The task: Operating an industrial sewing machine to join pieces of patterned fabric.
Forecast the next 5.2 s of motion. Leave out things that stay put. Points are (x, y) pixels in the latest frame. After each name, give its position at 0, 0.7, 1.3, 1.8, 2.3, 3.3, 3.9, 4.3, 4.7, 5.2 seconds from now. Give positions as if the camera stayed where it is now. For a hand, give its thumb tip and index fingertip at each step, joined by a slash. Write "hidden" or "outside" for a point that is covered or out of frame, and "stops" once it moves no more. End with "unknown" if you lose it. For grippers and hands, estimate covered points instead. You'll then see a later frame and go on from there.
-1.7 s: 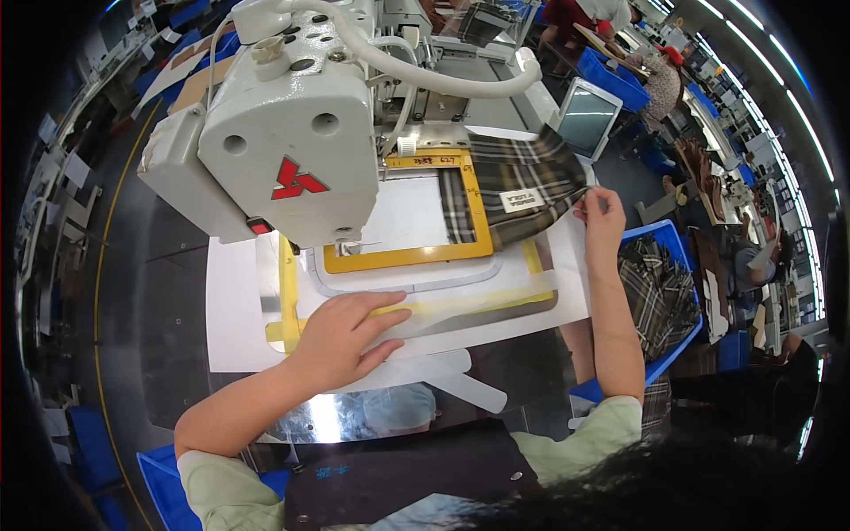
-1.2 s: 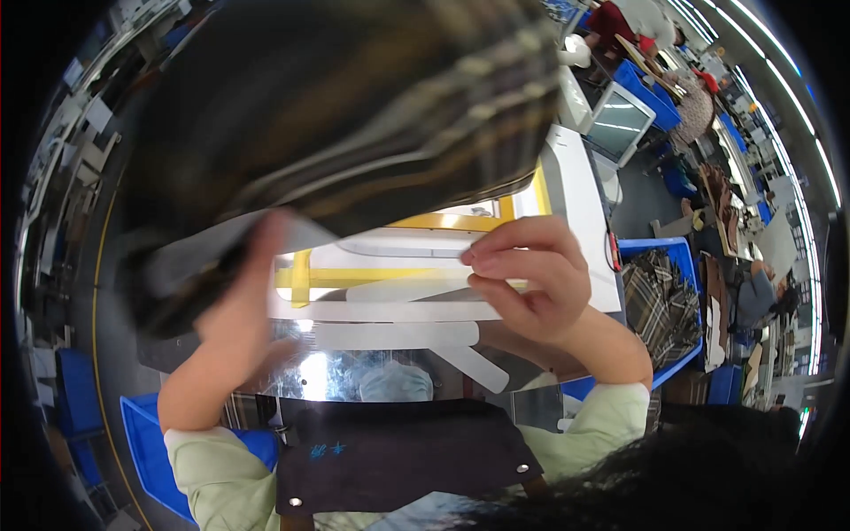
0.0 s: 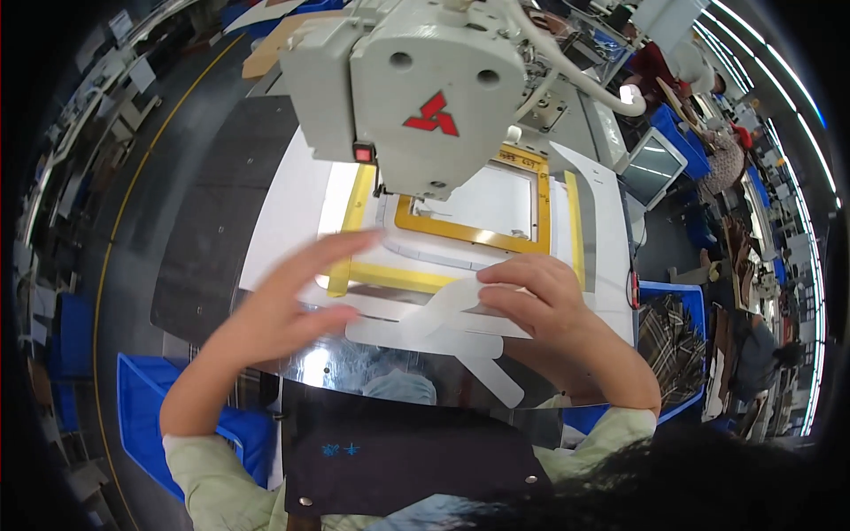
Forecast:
white backing strip: (445, 305) (428, 235) (443, 222) (469, 221) stops
left hand: (358, 313)/(374, 238) (413, 247)/(396, 244) (420, 286)/(428, 239) (413, 282)/(423, 235) (426, 281)/(426, 237) (435, 313)/(437, 293) (133, 355)/(134, 342) (239, 373)/(224, 368) (252, 359)/(247, 363) (248, 368)/(243, 370)
right hand: (497, 303)/(487, 291) (439, 243)/(447, 237) (441, 230)/(451, 224) (502, 237)/(527, 243) (432, 215)/(434, 204) (509, 244)/(519, 240) (504, 297)/(507, 289) (431, 361)/(422, 347) (452, 303)/(447, 295) (442, 308)/(438, 304)

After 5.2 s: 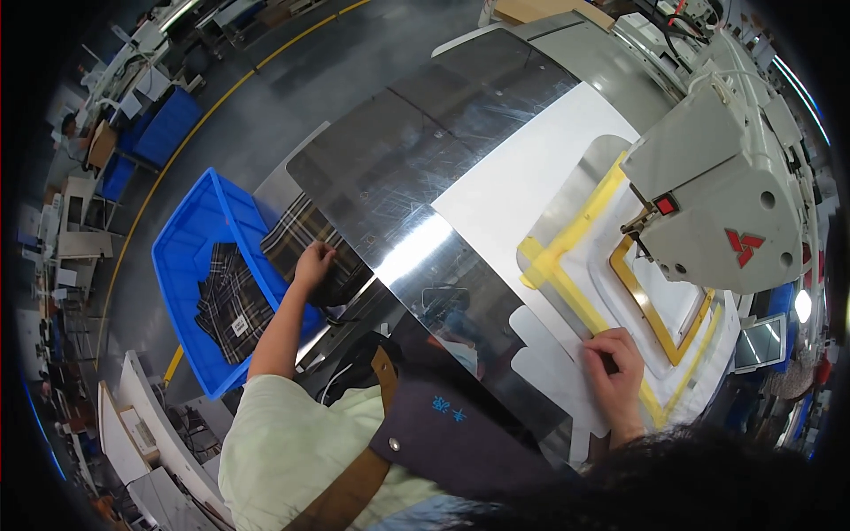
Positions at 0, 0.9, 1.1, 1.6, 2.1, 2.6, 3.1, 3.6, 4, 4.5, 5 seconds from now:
large plaid fabric panel: (313, 246) (316, 246) (310, 257) (244, 191) (475, 277) (529, 263) (560, 244) (585, 265) (633, 294) (636, 298) (645, 274)
left hand: (337, 255)/(331, 253) (350, 257)/(348, 257) (276, 221)/(281, 222) (197, 135)/(204, 132) (532, 227)/(525, 222) (530, 187)/(516, 169) (588, 184)/(597, 163) (521, 160)/(550, 138) (574, 154)/(583, 142) (594, 175)/(602, 167) (566, 164)/(572, 158)
right hand: (588, 349)/(588, 344) (588, 347)/(588, 343) (586, 346)/(585, 342) (581, 346)/(582, 341) (576, 347)/(577, 343) (568, 275)/(555, 243) (550, 298)/(542, 270) (588, 323)/(591, 295) (630, 365)/(637, 343) (691, 300)/(694, 298) (702, 308)/(707, 304)

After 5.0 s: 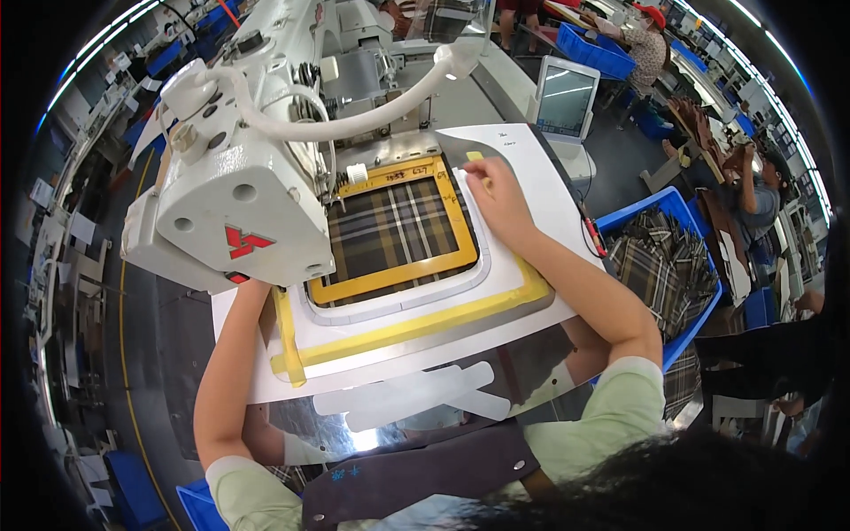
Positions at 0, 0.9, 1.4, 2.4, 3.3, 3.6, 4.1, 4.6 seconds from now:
large plaid fabric panel: (389, 239) (407, 261) stops
plaid pocket piece with white label: hidden hidden hidden (632, 277) (628, 283) (629, 282) (627, 221) (407, 258)
left hand: (276, 256)/(276, 245) (365, 363)/(356, 324) (363, 367)/(358, 332) (373, 364)/(384, 353) (360, 358)/(372, 354) (368, 358)/(378, 356) (386, 367)/(398, 362) (297, 308)/(297, 298)
right hand: (467, 178)/(469, 168) (465, 312)/(461, 299) (457, 315)/(460, 304) (629, 301)/(636, 270) (656, 264)/(661, 254) (640, 271)/(643, 263) (673, 229)/(670, 222) (387, 220)/(388, 213)

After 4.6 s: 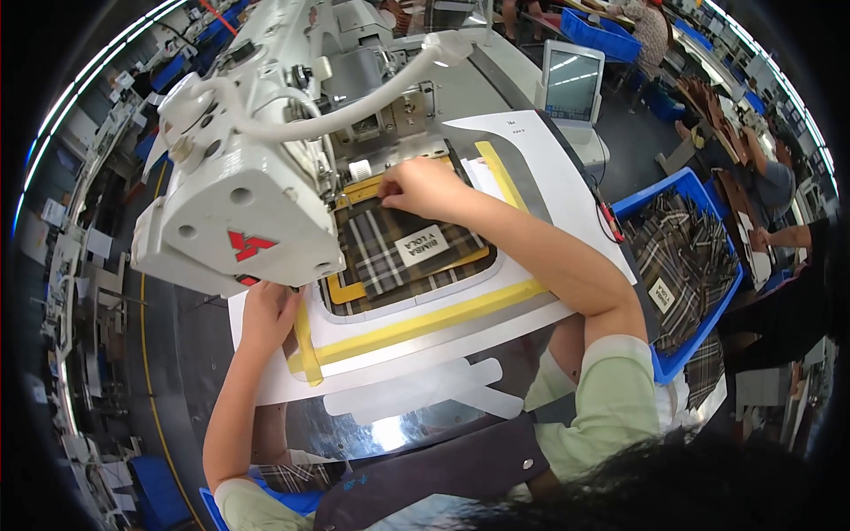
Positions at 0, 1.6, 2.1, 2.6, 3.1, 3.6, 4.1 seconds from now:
plaid pocket piece with white label: (409, 242) (408, 232) (405, 230) (406, 230) (414, 223) (411, 223) (391, 248)
left hand: (296, 296)/(297, 286) (339, 275)/(337, 252) (331, 266)/(338, 246) (335, 264)/(344, 247) (337, 252)/(347, 234) (336, 248)/(347, 232) (319, 254)/(325, 235)
right hand: (388, 203)/(388, 196) (373, 310)/(355, 289) (377, 302)/(359, 285) (379, 302)/(363, 286) (383, 288)/(373, 275) (384, 290)/(376, 276) (367, 261)/(358, 244)

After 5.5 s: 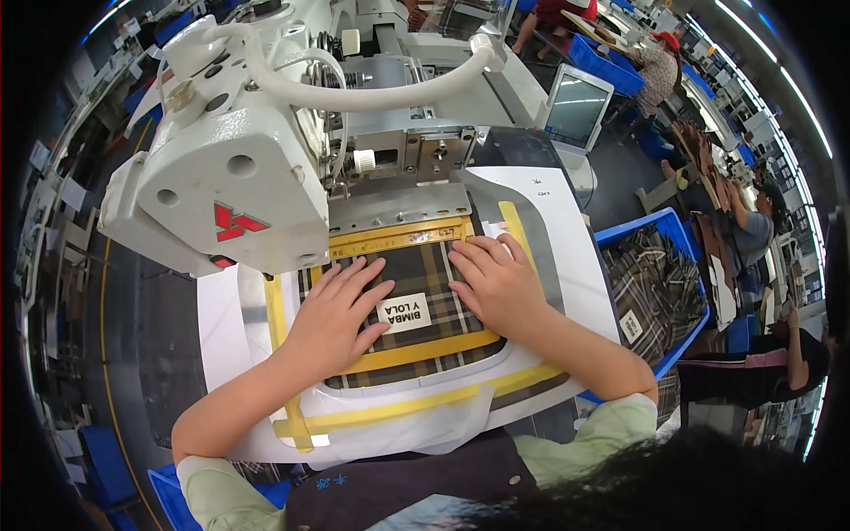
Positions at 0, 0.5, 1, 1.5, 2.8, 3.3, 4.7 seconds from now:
plaid pocket piece with white label: (402, 295) (405, 296) (401, 299) (397, 307) (319, 324) (297, 330) (288, 327)
left hand: (380, 326)/(387, 286) (382, 327)/(388, 284) (370, 338)/(368, 295) (363, 342)/(362, 303) (356, 330)/(349, 295) (339, 330)/(335, 297) (342, 364)/(342, 340)
right hand: (458, 285)/(455, 256) (459, 286)/(456, 260) (463, 285)/(460, 260) (458, 291)/(456, 266) (387, 313)/(379, 290) (370, 313)/(360, 298) (375, 375)/(362, 358)

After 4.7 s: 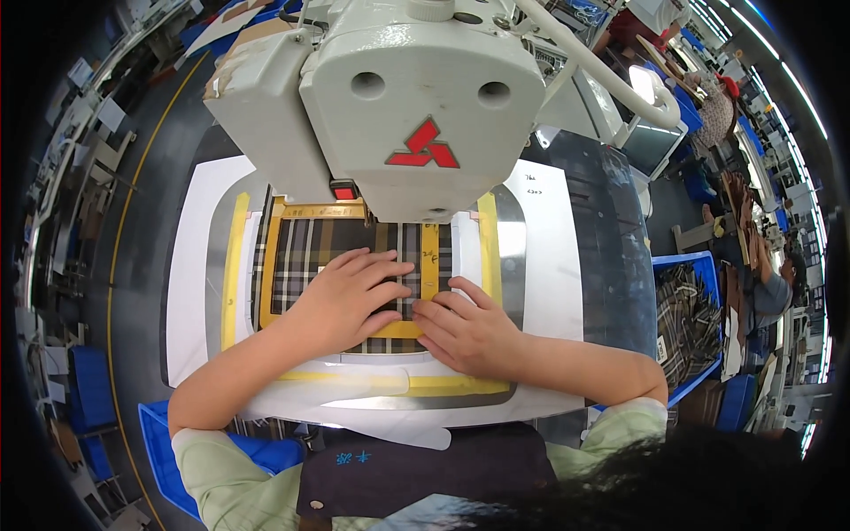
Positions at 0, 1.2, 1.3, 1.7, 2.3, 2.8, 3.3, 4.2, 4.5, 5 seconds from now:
large plaid fabric panel: (352, 285) (352, 285) (352, 285) (352, 285) (352, 285) (352, 285) (352, 285) (596, 196) (259, 195) (178, 482)
plaid pocket piece with white label: (348, 265) (342, 228) (338, 223) (329, 217) (352, 210) (352, 210) (352, 210) (579, 235) (437, 360) (294, 457)
white backing strip: (379, 429) (379, 429) (379, 429) (379, 429) (379, 429) (379, 429) (379, 429) (379, 429) (461, 342) (482, 345)
left hand: (393, 319)/(401, 293) (397, 296)/(401, 253) (398, 286)/(402, 243) (396, 272)/(394, 229) (370, 321)/(377, 254) (386, 365)/(402, 321) (432, 354)/(453, 320) (543, 287)/(550, 222) (219, 301)/(204, 273) (188, 504)/(170, 492)
right hand: (425, 338)/(418, 316) (453, 254)/(443, 242) (454, 246)/(445, 235) (459, 232)/(452, 221) (458, 244)/(457, 219) (480, 265)/(481, 217) (552, 266)/(549, 220) (611, 212)/(615, 193) (527, 336)/(526, 318) (536, 304)/(530, 300)

